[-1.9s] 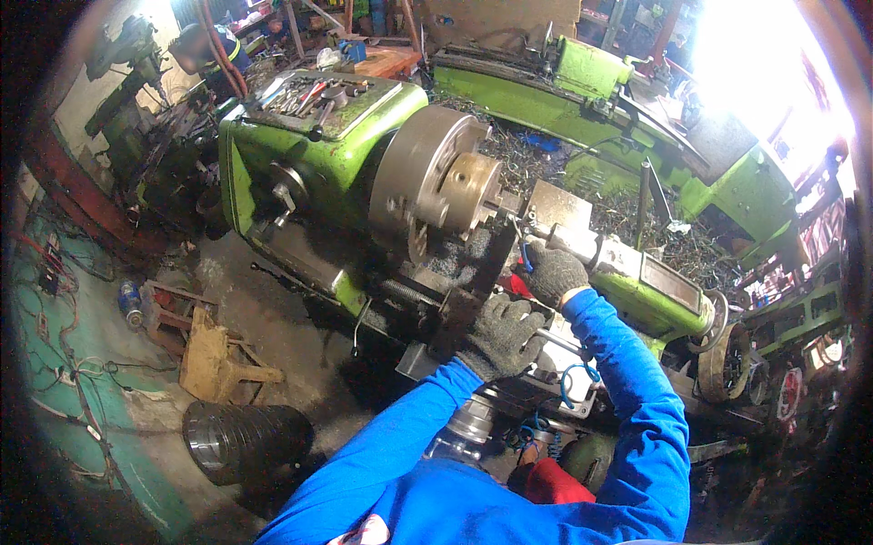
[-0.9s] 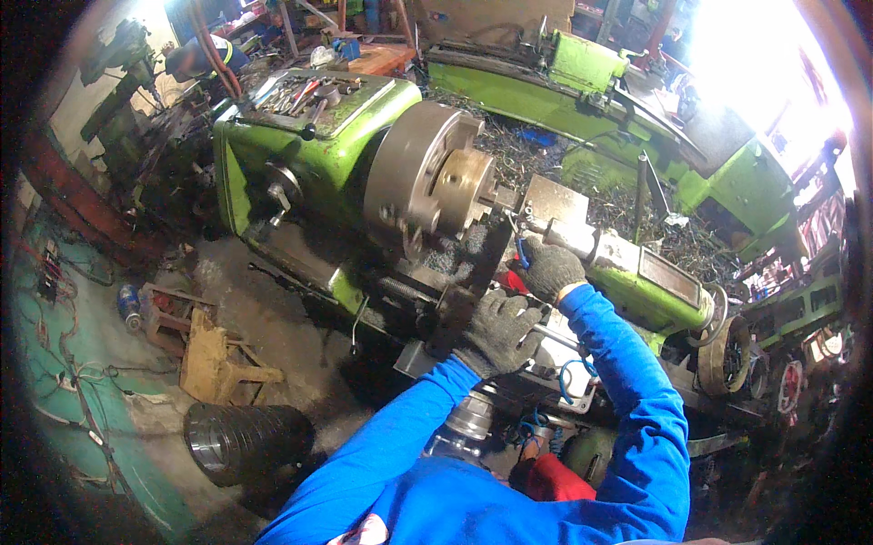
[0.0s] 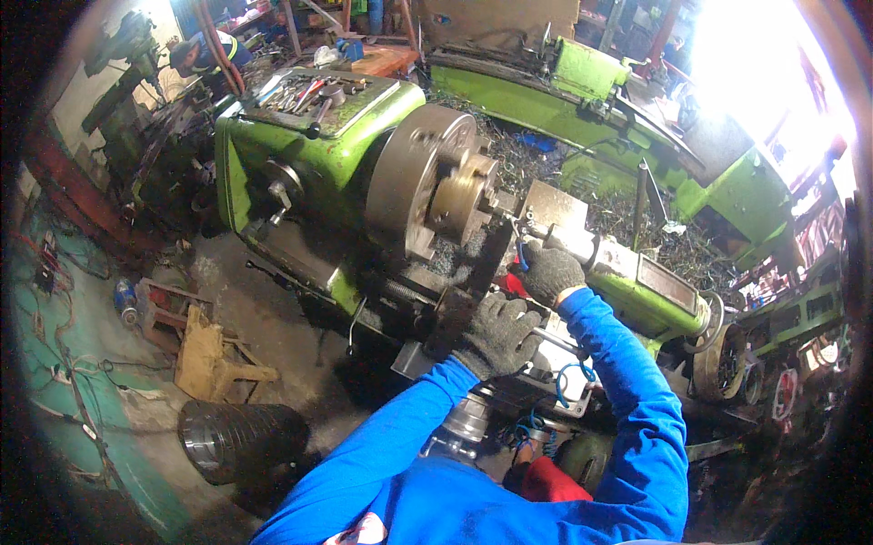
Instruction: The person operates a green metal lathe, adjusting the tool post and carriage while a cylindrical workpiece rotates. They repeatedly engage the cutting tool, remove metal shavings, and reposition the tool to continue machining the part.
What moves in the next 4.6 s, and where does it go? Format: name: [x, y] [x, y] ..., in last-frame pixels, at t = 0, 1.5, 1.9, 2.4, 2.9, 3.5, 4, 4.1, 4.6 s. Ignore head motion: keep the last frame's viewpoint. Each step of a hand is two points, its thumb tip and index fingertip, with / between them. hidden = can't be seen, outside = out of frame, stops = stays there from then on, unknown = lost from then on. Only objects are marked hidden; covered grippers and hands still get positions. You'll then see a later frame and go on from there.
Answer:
blue air blow gun: [521, 255] [520, 255] [520, 256] [520, 255] [563, 237] [567, 326] [559, 329] stops
left hand: [533, 339]/[537, 316] [534, 339]/[537, 317] [535, 339]/[538, 316] [533, 339]/[537, 316] [533, 337]/[539, 313] [531, 331]/[531, 316] [532, 333]/[539, 315] [529, 332]/[535, 313] [514, 337]/[512, 308]
right hand: [515, 272]/[530, 251] [522, 269]/[532, 256] [514, 270]/[527, 253] [519, 270]/[530, 257] [546, 249]/[564, 233] [558, 319]/[595, 303] [622, 419]/[644, 419] [644, 414]/[660, 414] [697, 345]/[706, 339]

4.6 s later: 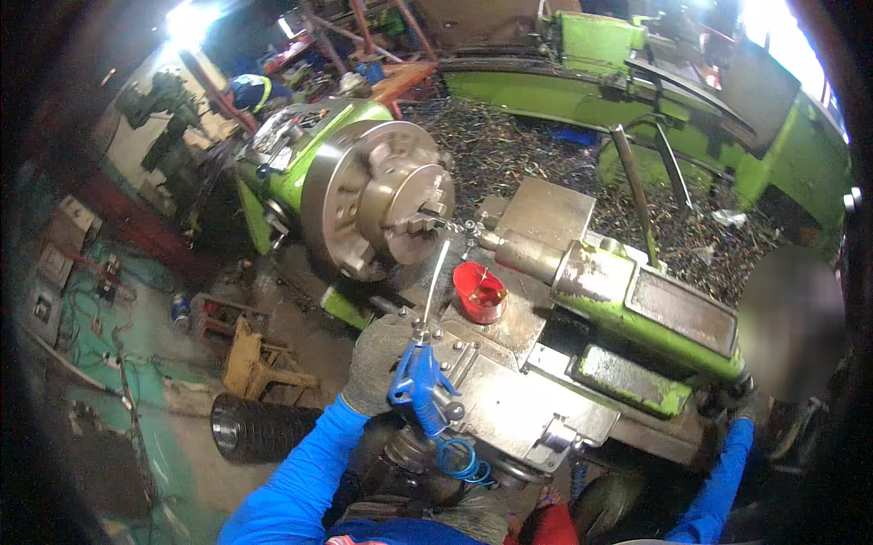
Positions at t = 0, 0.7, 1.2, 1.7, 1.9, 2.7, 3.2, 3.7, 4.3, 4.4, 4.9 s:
thin bent control lever: [356, 340] [356, 340] [356, 340] [356, 340] [356, 340] [356, 340] [356, 340] [381, 349] [371, 341] [362, 331] [355, 333]
left hand: [426, 367]/[422, 333] [415, 361]/[410, 331] [422, 362]/[420, 327] [428, 356]/[433, 330] [430, 363]/[433, 335] [363, 403]/[358, 393] [378, 361]/[367, 362] [393, 370]/[398, 382] [388, 360]/[389, 363] [378, 348]/[381, 344] [293, 161]/[293, 154]
right hand: [752, 381]/[765, 373] [738, 378]/[744, 375] [756, 349]/[762, 347] [723, 423]/[734, 419] [656, 453]/[677, 451] [548, 342]/[570, 331] [583, 375]/[609, 384] [634, 422]/[643, 431] [595, 382]/[610, 400] [586, 366]/[603, 380] [551, 346]/[567, 355]

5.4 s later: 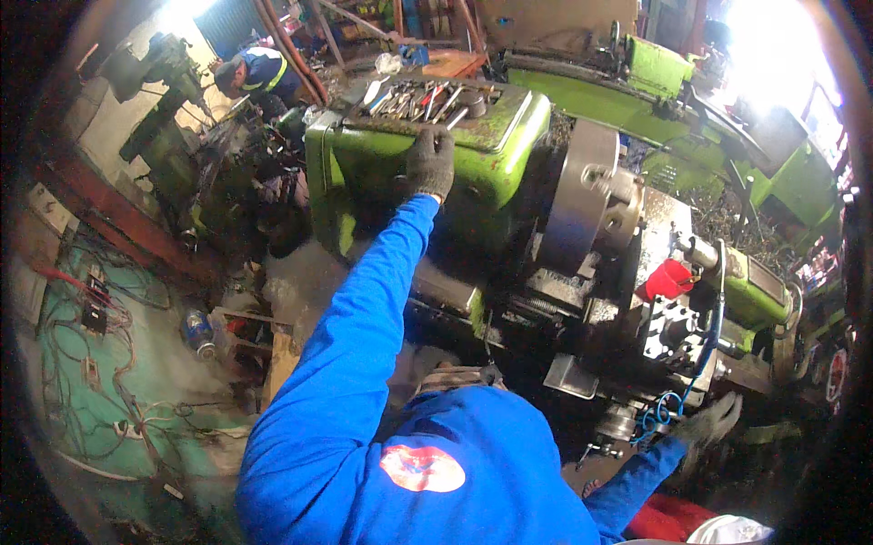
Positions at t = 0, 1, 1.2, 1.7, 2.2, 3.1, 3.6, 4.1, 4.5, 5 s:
long-handled chuck key: hidden hidden hidden [396, 282] [481, 318] [630, 368] [661, 271] [684, 184] stops
round metal lathe chuck: [591, 198] [591, 198] [591, 198] [591, 198] [591, 198] [605, 189] [607, 194] [617, 203] stops
left hand: [446, 134]/[439, 132] [409, 299]/[421, 304] [398, 282]/[413, 286] [385, 254]/[399, 248] [517, 330]/[513, 316] [616, 226]/[606, 173] [624, 182]/[611, 142] [630, 156]/[611, 130] [651, 168]/[654, 129] [641, 162]/[640, 151]
right hand: [734, 394]/[739, 395] [508, 503]/[517, 503] [499, 489]/[512, 489] [581, 431]/[594, 421] [556, 347]/[573, 301] [606, 410]/[609, 419] [660, 332]/[670, 327] [679, 183]/[688, 187] [665, 175]/[675, 176] [725, 245]/[736, 259]

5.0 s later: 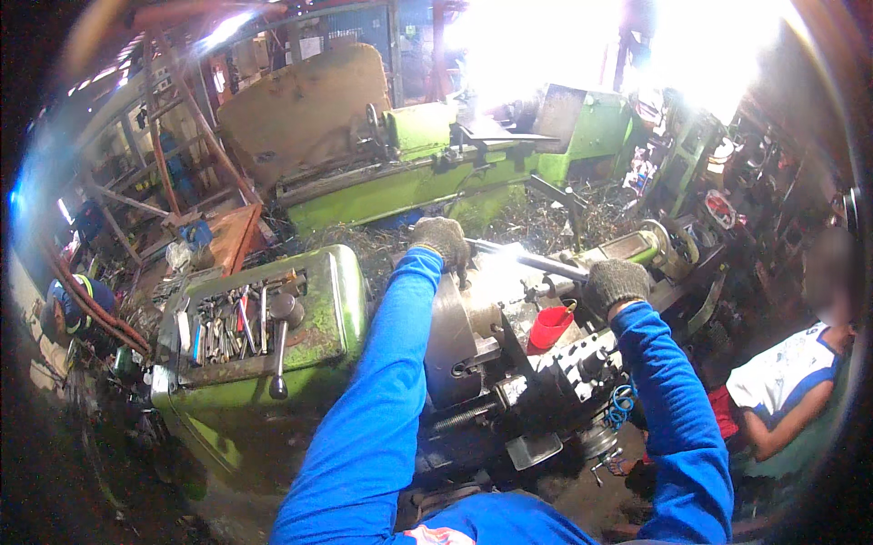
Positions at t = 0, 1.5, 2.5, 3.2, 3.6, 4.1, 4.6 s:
long-handled chuck key: [511, 255] [427, 270] [465, 244] [439, 247] [414, 266] stops
small cylindrical metal workpiece: hidden [496, 318] [484, 318] [488, 319] [488, 321] [512, 356] [511, 383]
left hand: [457, 260]/[448, 248] [489, 272]/[481, 228] [469, 252]/[449, 258] [472, 252]/[465, 246] [485, 248]/[456, 238] [472, 250]/[454, 238] [473, 250]/[456, 238]
right hand: [581, 282]/[595, 280] [507, 309]/[503, 314] [495, 300]/[490, 305] [495, 303]/[492, 304] [498, 302]/[495, 305] [503, 356]/[509, 347] [505, 382]/[508, 370]

